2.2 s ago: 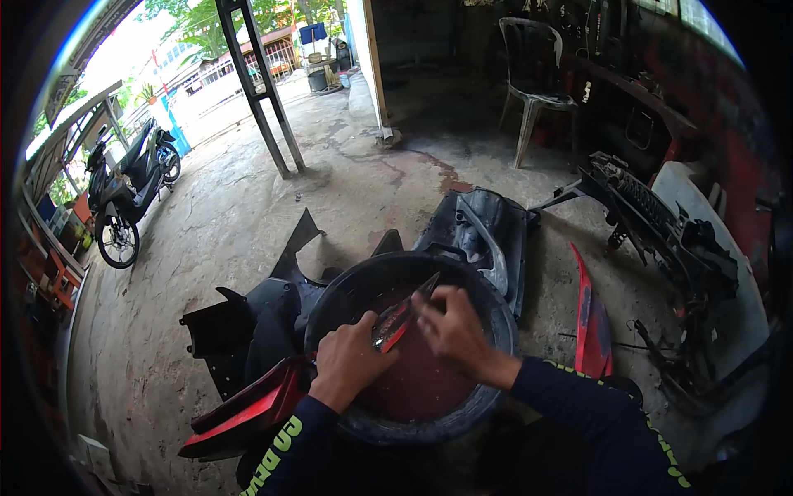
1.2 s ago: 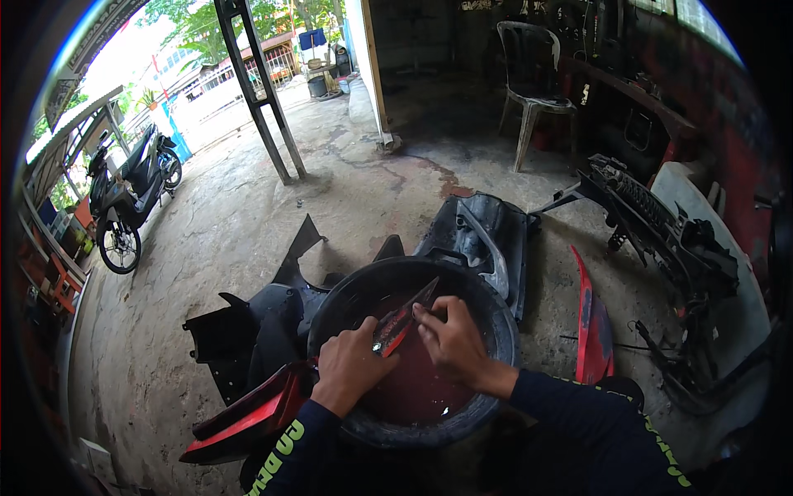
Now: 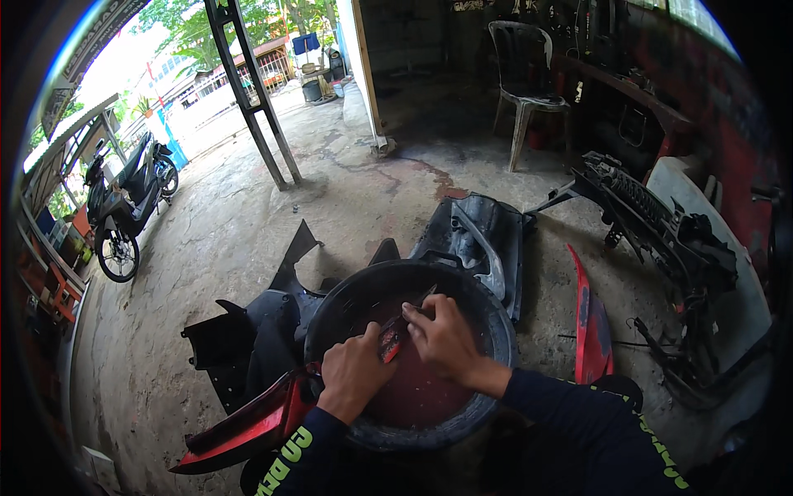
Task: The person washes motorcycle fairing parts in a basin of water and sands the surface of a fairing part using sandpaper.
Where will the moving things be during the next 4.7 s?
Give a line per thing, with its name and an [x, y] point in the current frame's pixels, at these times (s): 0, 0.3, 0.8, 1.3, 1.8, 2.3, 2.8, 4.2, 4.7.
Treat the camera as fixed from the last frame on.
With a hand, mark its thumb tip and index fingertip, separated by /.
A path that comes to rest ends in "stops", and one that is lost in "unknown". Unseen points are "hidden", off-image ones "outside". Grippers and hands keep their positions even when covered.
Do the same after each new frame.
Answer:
long red motorcycle fairing: [291, 401] [294, 397] [292, 397] [281, 355] [339, 284] [369, 286] [371, 286] [349, 295] [365, 314]
small dark sandpaper piece: [420, 312] [437, 295] [456, 278] [451, 330] [444, 370] [440, 369] [436, 369] hidden [408, 322]
left hand: [395, 354]/[374, 335] [399, 356]/[377, 336] [396, 353]/[374, 332] [395, 370]/[393, 340] [398, 367]/[412, 352] [413, 354]/[422, 341] [409, 354]/[421, 340] [350, 330]/[350, 326] [368, 369]/[367, 371]
right hand: [413, 324]/[407, 303] [425, 314]/[420, 293] [450, 290]/[449, 275] [445, 346]/[439, 328] [442, 389]/[432, 383] [433, 386]/[424, 379] [428, 387]/[420, 378] [419, 332]/[411, 313] [415, 332]/[408, 306]

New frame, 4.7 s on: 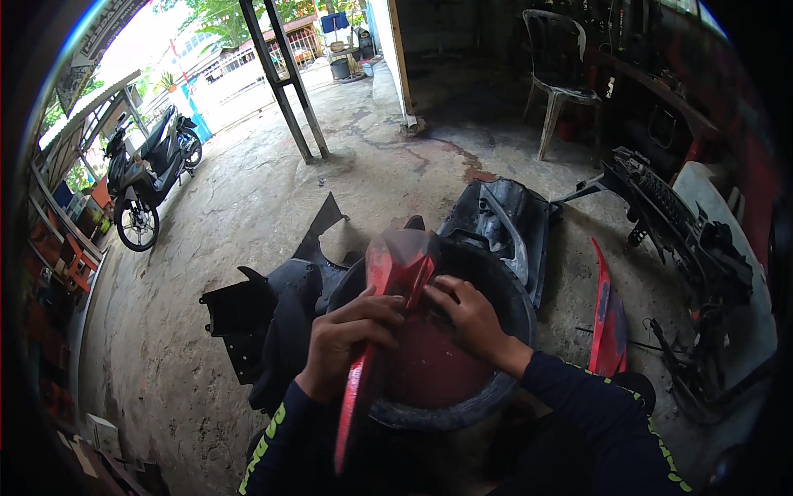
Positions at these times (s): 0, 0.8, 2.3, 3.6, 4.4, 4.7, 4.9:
small dark sandpaper piece: [430, 298] [436, 306] [424, 312] [414, 313] [449, 363] [456, 373] [439, 314]
left hand: [390, 341]/[389, 343] [428, 282]/[398, 238] [428, 283]/[410, 249] [418, 322]/[408, 293] [377, 304]/[398, 302] [388, 303]/[404, 307] [384, 305]/[396, 314]
right hand: [436, 309]/[431, 281] [440, 316]/[433, 299] [442, 309]/[427, 297] [434, 310]/[421, 304] [471, 343]/[468, 339] [461, 371]/[453, 371] [448, 317]/[439, 302]

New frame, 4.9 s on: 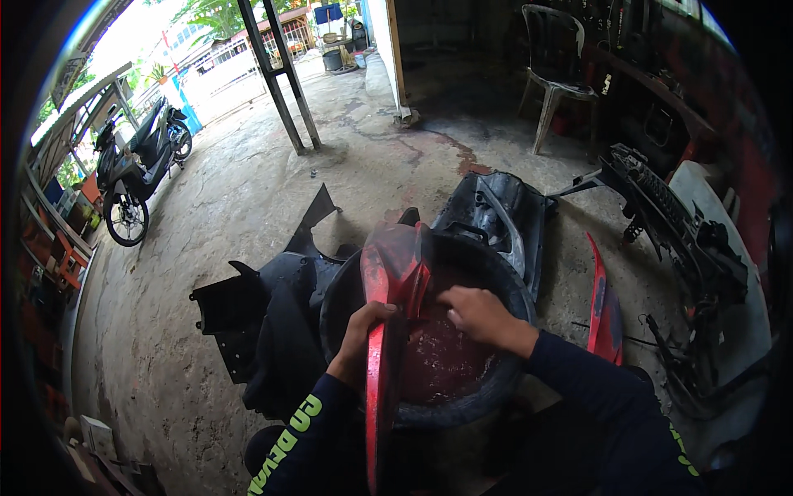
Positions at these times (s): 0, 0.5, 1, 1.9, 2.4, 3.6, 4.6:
small dark sandpaper piece: [440, 309] [424, 318] [421, 313] hidden hidden hidden hidden
left hand: [386, 300]/[398, 309] [388, 304]/[406, 311] [390, 305]/[405, 311] [394, 317]/[404, 326] [396, 315]/[405, 326] [394, 310]/[404, 324] [387, 305]/[404, 308]
right hand: [450, 312]/[440, 296] [437, 302]/[422, 288] [429, 309]/[422, 299] [433, 303]/[427, 293] [433, 310]/[426, 300] [427, 320]/[422, 312] [427, 302]/[422, 294]

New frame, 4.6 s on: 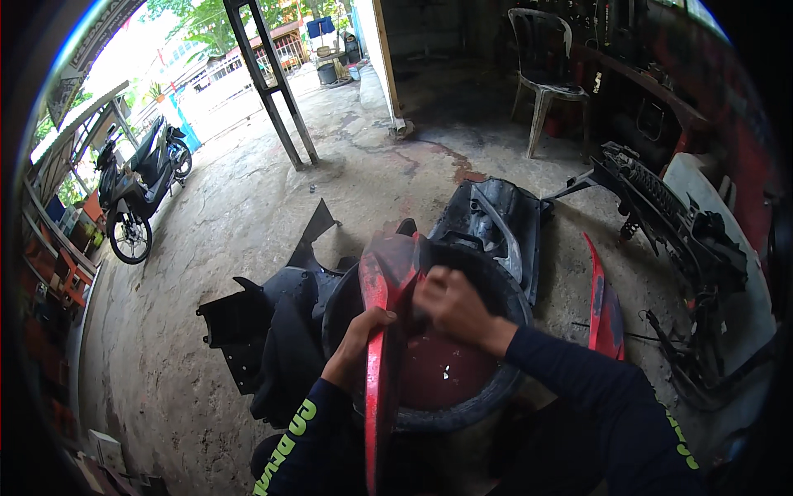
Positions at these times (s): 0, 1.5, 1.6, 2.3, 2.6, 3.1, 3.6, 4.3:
small dark sandpaper piece: hidden [451, 349] [445, 347] [430, 316] [426, 313] [430, 298] [427, 295] [422, 312]
right hand: [425, 309]/[420, 302] [454, 355]/[451, 347] [448, 349]/[447, 340] [435, 331]/[421, 318] [440, 322]/[418, 312] [437, 316]/[430, 307] [432, 309]/[430, 299] [431, 317]/[420, 305]

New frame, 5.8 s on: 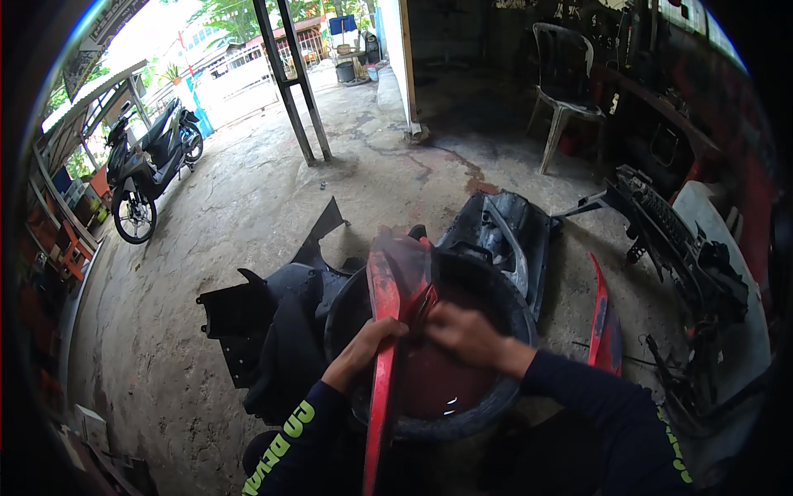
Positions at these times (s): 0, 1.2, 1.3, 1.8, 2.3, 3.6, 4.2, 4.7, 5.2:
small dark sandpaper piece: [423, 326] [425, 326] hidden hidden hidden hidden [433, 293] hidden hidden
right hand: [433, 332]/[421, 319] [433, 335]/[422, 324] [438, 318]/[428, 307] [432, 324]/[423, 317] [432, 325]/[429, 315] [435, 318]/[428, 311] [437, 309]/[432, 302] [436, 313]/[435, 305] [436, 314]/[428, 308]

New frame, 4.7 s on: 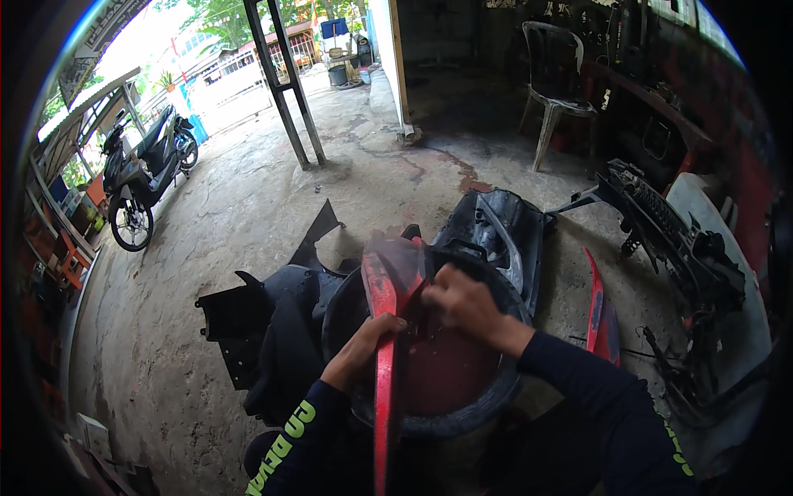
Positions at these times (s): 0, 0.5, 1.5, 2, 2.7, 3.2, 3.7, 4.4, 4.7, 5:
small dark sandpaper piece: hidden hidden [418, 324] [419, 324] [444, 336] [456, 342] [447, 298] [437, 317] [424, 316] [418, 315]
right hand: [432, 308]/[430, 301] [431, 309]/[424, 303] [426, 328]/[423, 321] [426, 326]/[423, 321] [460, 336]/[462, 323] [463, 347]/[453, 336] [443, 316]/[451, 293] [448, 333]/[437, 323] [441, 320]/[429, 311] [438, 319]/[427, 312]

